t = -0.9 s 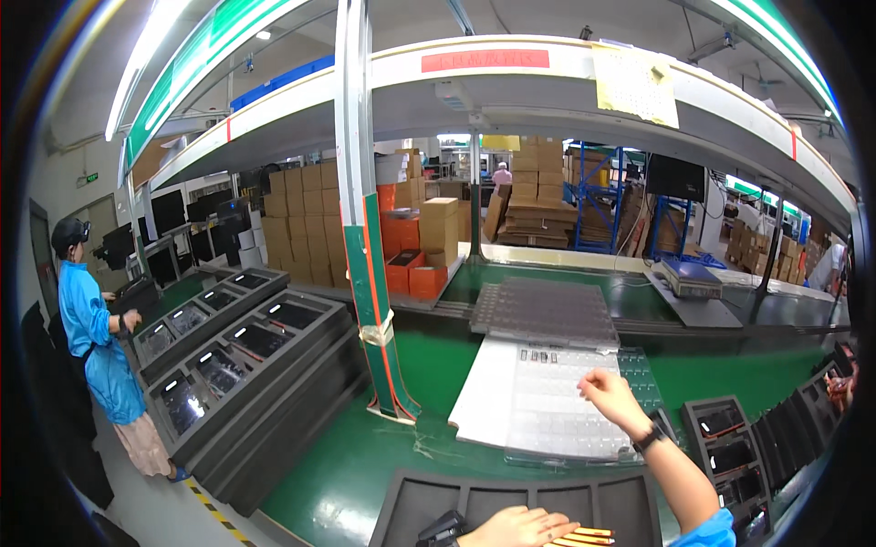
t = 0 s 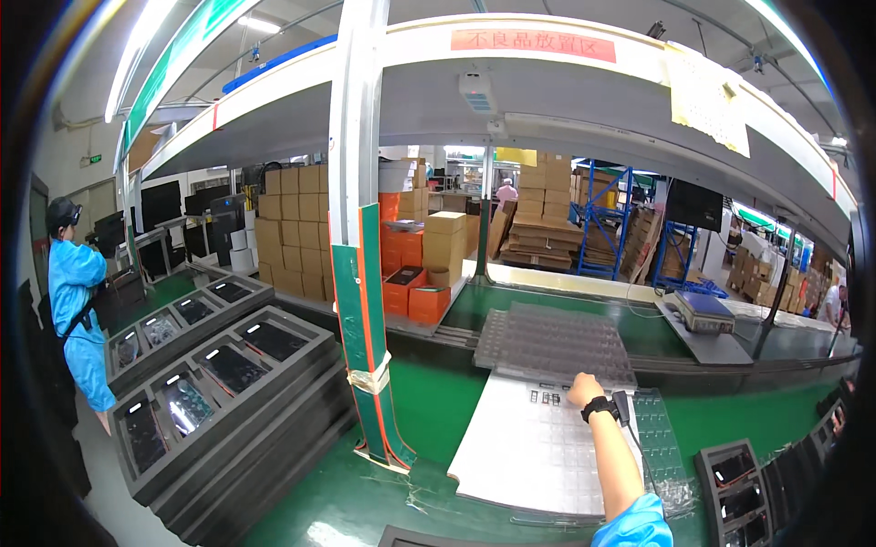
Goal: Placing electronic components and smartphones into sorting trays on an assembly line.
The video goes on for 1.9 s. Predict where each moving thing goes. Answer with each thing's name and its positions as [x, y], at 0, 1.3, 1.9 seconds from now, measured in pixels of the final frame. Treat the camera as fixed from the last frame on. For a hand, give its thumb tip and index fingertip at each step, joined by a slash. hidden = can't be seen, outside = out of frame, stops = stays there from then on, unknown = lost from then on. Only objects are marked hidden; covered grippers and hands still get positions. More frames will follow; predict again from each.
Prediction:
right hand: [569, 393]/[574, 385] [559, 396]/[564, 389] [542, 399]/[551, 390]

